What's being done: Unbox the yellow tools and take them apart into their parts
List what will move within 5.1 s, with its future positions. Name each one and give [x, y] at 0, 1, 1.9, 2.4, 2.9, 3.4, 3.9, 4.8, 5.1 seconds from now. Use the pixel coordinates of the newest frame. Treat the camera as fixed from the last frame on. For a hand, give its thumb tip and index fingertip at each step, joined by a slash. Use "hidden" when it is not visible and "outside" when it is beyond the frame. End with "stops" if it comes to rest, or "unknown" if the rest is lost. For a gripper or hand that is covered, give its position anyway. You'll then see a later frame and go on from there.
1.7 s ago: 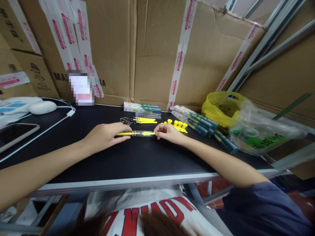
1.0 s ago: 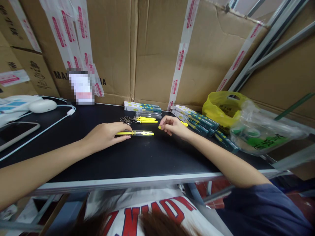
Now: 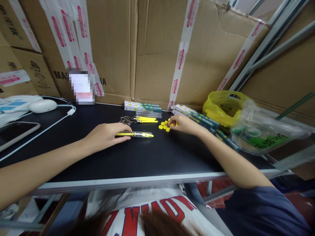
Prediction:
clear plastic tube: [143, 134] [146, 133] [149, 127] [162, 117] [173, 114] [145, 110] [144, 112] [147, 113] hidden
short yellow plastic tip: [148, 135] [150, 133] [150, 127] [150, 123] [147, 137] [148, 138] [148, 138] [147, 135] [147, 133]
left hand: [129, 138]/[130, 133] [129, 139]/[131, 135] [130, 138]/[131, 131] [128, 133]/[130, 130] [129, 136]/[129, 135] [128, 137]/[129, 137] [129, 137]/[129, 137] [130, 137]/[129, 137] [134, 136]/[138, 130]
right hand: [171, 127]/[170, 126] [155, 136]/[154, 134] [161, 126]/[161, 124] [174, 108]/[173, 110] [173, 99]/[169, 97] [148, 110]/[146, 108] [147, 112]/[144, 108] [147, 137]/[146, 136] [150, 134]/[146, 135]

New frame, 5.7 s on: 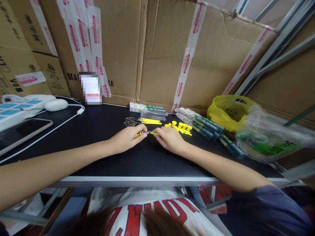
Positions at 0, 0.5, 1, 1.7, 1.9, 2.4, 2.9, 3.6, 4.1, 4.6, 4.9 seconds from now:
yellow plunger rod with metal tip: [138, 134] [139, 136] [138, 137] [140, 139] [141, 139] [143, 140] [140, 139] [139, 140] [138, 139] [138, 138] [137, 137]
short yellow plastic tip: [154, 134] [152, 136] [153, 138] [152, 139] [150, 139] [150, 141] [151, 140] [150, 140] [155, 132] [175, 123] hidden
left hand: [146, 135]/[145, 135] [147, 137]/[146, 140] [147, 138]/[146, 140] [147, 141]/[143, 142] [146, 141]/[143, 142] [146, 141]/[146, 143] [146, 141]/[143, 142] [146, 141]/[142, 143] [145, 141]/[143, 141] [146, 139]/[144, 139] [146, 137]/[145, 137]
right hand: [155, 135]/[153, 135] [153, 138]/[155, 137] [153, 139]/[156, 140] [152, 142]/[156, 144] [151, 142]/[154, 145] [151, 141]/[153, 147] [151, 143]/[155, 141] [152, 142]/[157, 146] [156, 133]/[160, 138] [177, 124]/[178, 124] [185, 126]/[183, 127]

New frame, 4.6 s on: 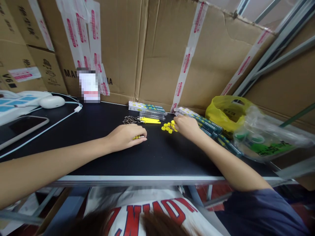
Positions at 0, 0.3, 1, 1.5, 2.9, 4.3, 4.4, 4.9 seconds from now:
yellow plunger rod with metal tip: [137, 137] [135, 136] [133, 130] [146, 129] [151, 130] [147, 137] stops
metal wire hook: hidden hidden hidden [154, 144] [157, 137] hidden hidden [153, 141]
round yellow collar cap: hidden hidden [130, 139] [156, 135] [149, 130] hidden hidden hidden
left hand: [145, 138]/[143, 138] [145, 136]/[144, 136] [142, 126]/[141, 122] [142, 120]/[140, 117] [143, 128]/[146, 128] [147, 139]/[149, 137] [147, 140]/[148, 139] [147, 141]/[147, 140]
right hand: [176, 124]/[176, 124] [184, 125]/[182, 126] [171, 125]/[174, 123] [154, 141]/[149, 138] [156, 134]/[160, 129] [156, 136]/[156, 138] [156, 135]/[156, 138] [155, 139]/[152, 140]

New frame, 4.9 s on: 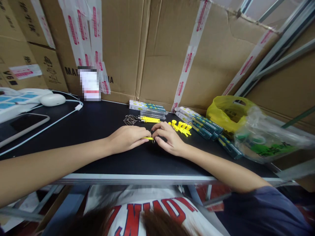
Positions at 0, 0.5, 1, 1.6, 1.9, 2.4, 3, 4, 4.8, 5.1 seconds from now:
metal wire hook: [154, 140] [152, 136] [154, 131] [153, 134] [155, 133] [154, 134] [154, 133] stops
left hand: [148, 140]/[148, 140] [147, 140]/[147, 140] [145, 137]/[147, 131] [145, 141]/[153, 130] [145, 141]/[152, 129] [146, 141]/[154, 129] [146, 139]/[151, 130] [147, 137]/[150, 128] [146, 137]/[143, 138] [144, 137]/[143, 136]
right hand: [155, 138]/[153, 140] [150, 145]/[153, 142] [150, 141]/[153, 145] [150, 146]/[154, 149] [150, 142]/[148, 150] [149, 142]/[150, 152] [149, 142]/[152, 151] [150, 138]/[153, 147] [149, 140]/[160, 146] [151, 139]/[159, 146]

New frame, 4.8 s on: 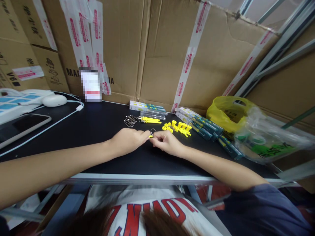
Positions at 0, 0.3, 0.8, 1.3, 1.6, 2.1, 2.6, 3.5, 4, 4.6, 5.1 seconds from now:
yellow plunger rod with metal tip: [150, 136] [150, 136] [151, 135] [150, 135] [150, 135] [149, 134] [144, 139] [140, 138] [145, 125] [140, 135] [142, 136]
metal wire hook: [153, 132] [153, 131] [153, 131] [154, 130] [153, 131] [157, 128] [132, 121] hidden hidden hidden hidden
round yellow collar cap: hidden hidden hidden hidden hidden hidden hidden hidden [137, 123] [147, 135] [147, 136]
left hand: [146, 137]/[143, 138] [144, 137]/[143, 136] [146, 136]/[143, 136] [147, 136]/[144, 136] [147, 137]/[144, 137] [145, 136]/[139, 137] [144, 141]/[140, 141] [144, 141]/[140, 140] [133, 126]/[135, 121] [142, 137]/[143, 136] [142, 138]/[143, 138]
right hand: [149, 141]/[159, 146] [151, 140]/[159, 146] [150, 140]/[158, 146] [151, 139]/[159, 145] [151, 138]/[159, 144] [155, 131]/[161, 138] [131, 122]/[139, 124] [146, 139]/[149, 142] [151, 128]/[154, 132] [147, 136]/[150, 138] [146, 140]/[149, 135]

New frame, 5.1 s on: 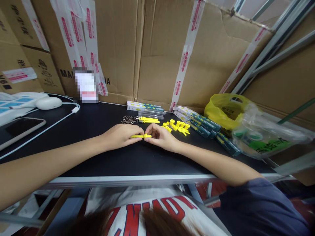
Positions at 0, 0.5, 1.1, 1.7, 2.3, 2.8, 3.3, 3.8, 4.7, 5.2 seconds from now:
yellow plunger rod with metal tip: [140, 136] [139, 133] [140, 135] [144, 136] [147, 120] [149, 122] [149, 122] [149, 122] hidden hidden
round yellow collar cap: [146, 136] [159, 127] [178, 123] hidden hidden hidden hidden hidden hidden hidden
long teal and white tool box: [145, 105] [145, 105] [145, 105] [145, 105] [145, 105] [145, 105] [145, 105] [145, 105] [158, 99] [166, 104]
left hand: [141, 138]/[142, 138] [140, 135]/[141, 135] [140, 137]/[140, 136] [142, 137]/[142, 136] [142, 131]/[146, 126] [142, 141]/[143, 143] [142, 142]/[145, 141] [149, 140]/[153, 134] [154, 131]/[155, 128] [150, 123]/[149, 123]
right hand: [145, 140]/[147, 135] [159, 129]/[158, 126] [179, 125]/[178, 124] [167, 125]/[167, 125] [154, 118]/[154, 118] [156, 119]/[156, 119] [158, 113]/[158, 113] [155, 112]/[153, 107] [170, 107]/[171, 102] [175, 113]/[178, 108]

